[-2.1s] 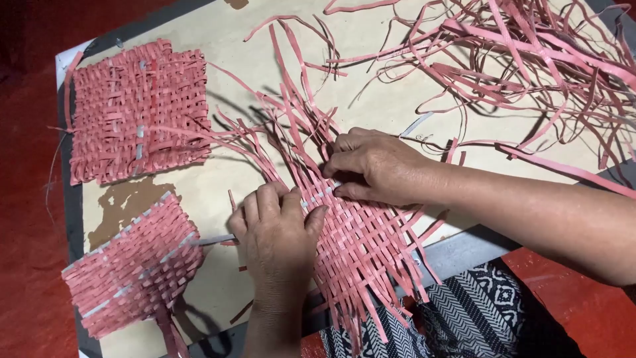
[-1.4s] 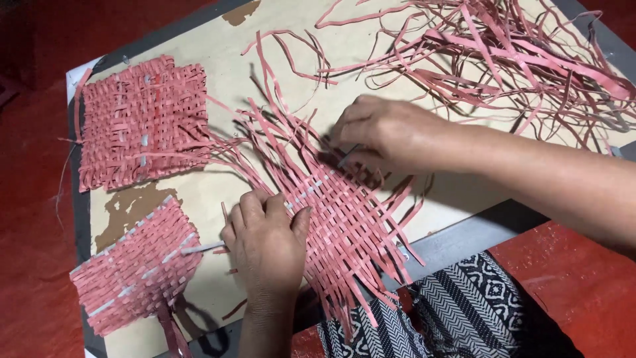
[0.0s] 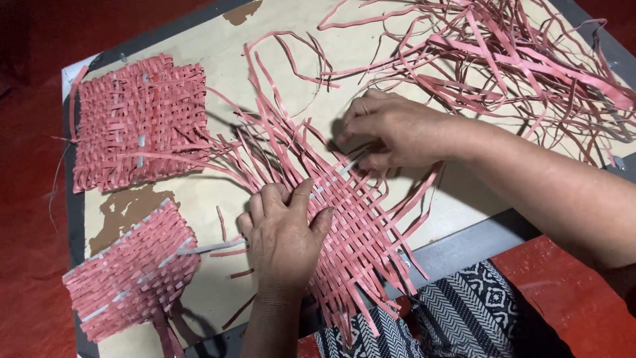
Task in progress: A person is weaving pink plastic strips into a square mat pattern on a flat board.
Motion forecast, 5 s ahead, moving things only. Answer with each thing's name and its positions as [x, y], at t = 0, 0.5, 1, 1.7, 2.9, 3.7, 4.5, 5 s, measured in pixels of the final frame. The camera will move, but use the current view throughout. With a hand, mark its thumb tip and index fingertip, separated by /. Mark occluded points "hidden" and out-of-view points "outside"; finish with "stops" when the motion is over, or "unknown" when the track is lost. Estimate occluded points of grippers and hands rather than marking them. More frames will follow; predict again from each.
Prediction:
unfinished pink woven mat with loose ends: [346, 221] [346, 218] [343, 231] [337, 233] [325, 242] [322, 235] [329, 228] [328, 233]
left hand: [332, 214]/[308, 185] [331, 214]/[308, 185] [328, 232]/[295, 183] [346, 288]/[322, 233] [290, 235]/[258, 213] [290, 229]/[266, 223] [340, 236]/[287, 189] [340, 239]/[289, 194]
right hand: [368, 164]/[351, 145] [357, 183]/[342, 162] [377, 179]/[357, 136] [394, 233]/[369, 208] [317, 202]/[290, 186] [307, 213]/[288, 193] [320, 213]/[301, 171] [323, 215]/[301, 176]

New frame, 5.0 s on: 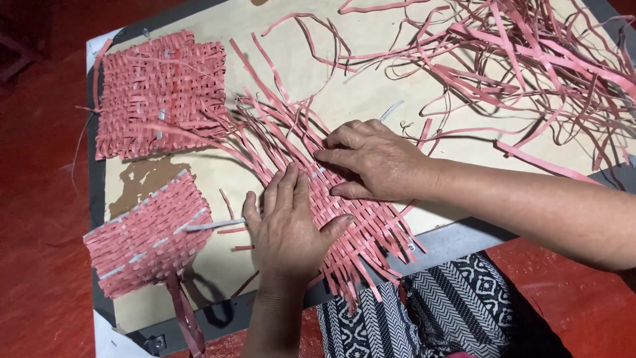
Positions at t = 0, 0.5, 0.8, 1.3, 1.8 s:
unfinished pink woven mat with loose ends: [340, 209] [348, 204] [356, 199] [350, 219] [329, 224]
left hand: [349, 217]/[303, 172] [350, 212]/[303, 170] [353, 207]/[306, 173] [174, 334]/[166, 303] [346, 351]/[353, 342]
right hand: [334, 194]/[316, 154] [428, 248]/[392, 191] [437, 199]/[417, 139] [479, 169]/[475, 150] [405, 294]/[384, 241]

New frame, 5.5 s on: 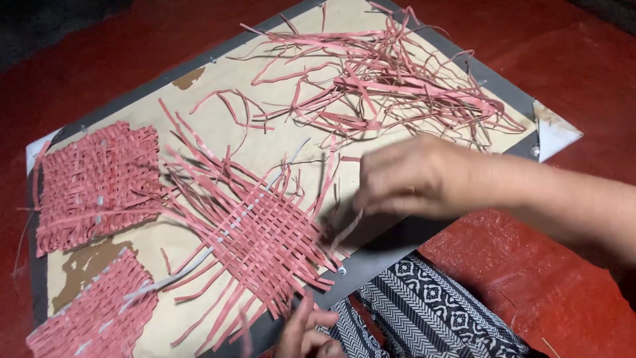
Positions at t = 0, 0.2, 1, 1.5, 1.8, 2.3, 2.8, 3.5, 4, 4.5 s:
unfinished pink woven mat with loose ends: [263, 239] [263, 239] [263, 239] [263, 239] [263, 239] [263, 239] [263, 239] [267, 234] [294, 211] [302, 220]
long pink plastic strip: [346, 231] [318, 327] outside outside [161, 350] [177, 346] [154, 287] [74, 265] [163, 278] [223, 229]
left hand: [323, 331]/[310, 293] [296, 349]/[309, 326] outside outside outside/[7, 340] [0, 298]/[17, 315] outside [172, 348]/outside [201, 347]/[236, 320] [245, 263]/[277, 260]
right hand: [367, 215]/[359, 210] [360, 312]/[349, 299] outside/[345, 357] [320, 332]/[310, 339] outside outside [358, 311]/[352, 331] [280, 271]/[251, 256] [312, 254]/[290, 224] [231, 255]/[226, 254]

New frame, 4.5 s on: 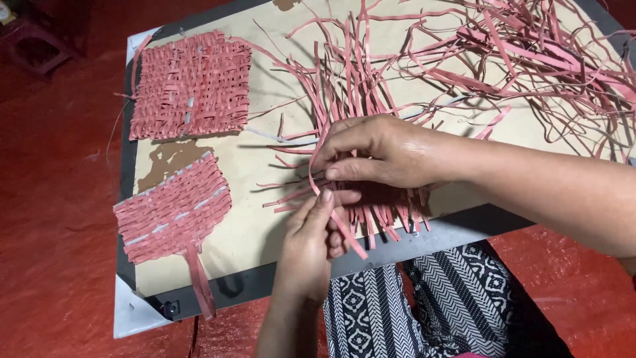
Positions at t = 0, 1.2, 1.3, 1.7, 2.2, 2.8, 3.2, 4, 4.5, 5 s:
long pink plastic strip: [318, 149] [321, 75] [321, 74] [338, 73] [339, 78] [340, 64] [339, 69] [317, 96] stops
left hand: [328, 190]/[356, 198] [286, 146]/[249, 126] [287, 148]/[248, 122] [287, 147]/[253, 119] [280, 147]/[257, 126] [280, 147]/[258, 127] [278, 150]/[272, 137] [273, 140]/[284, 130] [278, 141]/[278, 131] [287, 148]/[298, 139]
right hand: [330, 174]/[317, 173] [317, 68]/[313, 55] [317, 76]/[311, 66] [311, 84]/[302, 81] [311, 90]/[299, 86] [316, 75]/[308, 71] [316, 77]/[309, 74] [316, 93]/[318, 83] [315, 93]/[315, 85] [318, 95]/[315, 87]

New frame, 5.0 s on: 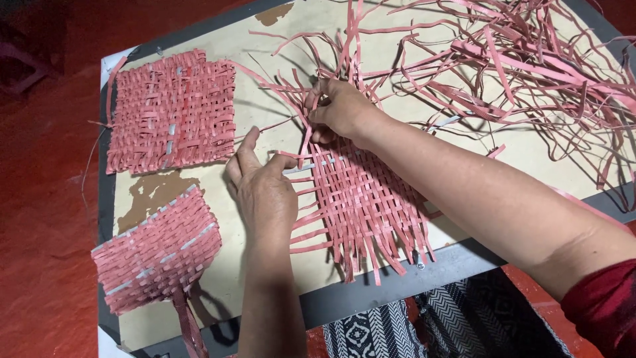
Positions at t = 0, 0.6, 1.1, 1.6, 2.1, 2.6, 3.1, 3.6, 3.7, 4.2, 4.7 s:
long pink plastic strip: [310, 119] [305, 127] [304, 130] [314, 109] [309, 121] [307, 121] [306, 123] [305, 124] [305, 125] [306, 124] [300, 138]
left hand: [281, 176]/[291, 165] [277, 178]/[236, 148] [275, 191]/[267, 171] [287, 191]/[285, 188] [287, 196]/[298, 186] [287, 191]/[297, 182] [285, 188]/[285, 179] [307, 185]/[297, 187] [303, 184]/[297, 187] [300, 182]/[296, 176] [284, 194]/[300, 188]
right hand: [311, 116]/[307, 107] [307, 121]/[303, 113] [304, 120]/[299, 121] [302, 123]/[294, 124] [304, 120]/[299, 117] [306, 121]/[302, 117] [304, 119]/[300, 118] [306, 118]/[302, 118] [303, 120]/[300, 119] [305, 123]/[297, 123] [299, 136]/[295, 134]

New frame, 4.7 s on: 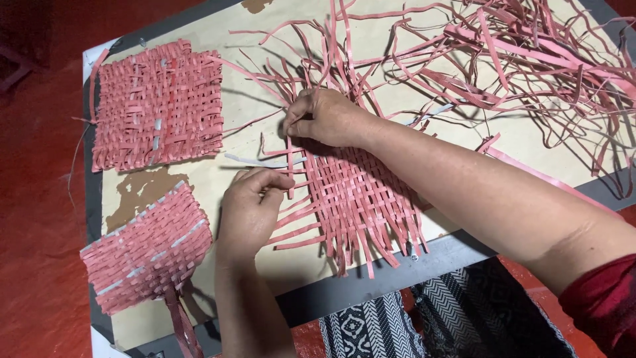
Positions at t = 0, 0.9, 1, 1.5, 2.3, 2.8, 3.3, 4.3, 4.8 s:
long pink plastic strip: [289, 134] [289, 142] [289, 143] [291, 145] [293, 147] [293, 148] [292, 149] [286, 151] [285, 163]
left hand: [275, 192]/[291, 186] [289, 212]/[299, 197] [290, 214]/[299, 198] [287, 214]/[293, 203] [275, 202]/[268, 219] [285, 204]/[286, 213] [284, 207]/[274, 188] [288, 218]/[292, 191] [286, 211]/[285, 186]
right hand: [289, 131]/[284, 130] [286, 142]/[284, 139] [287, 143]/[283, 140] [287, 145]/[284, 141] [290, 145]/[286, 141] [291, 143]/[287, 143] [291, 145]/[284, 143] [290, 152]/[290, 140] [295, 165]/[309, 170]

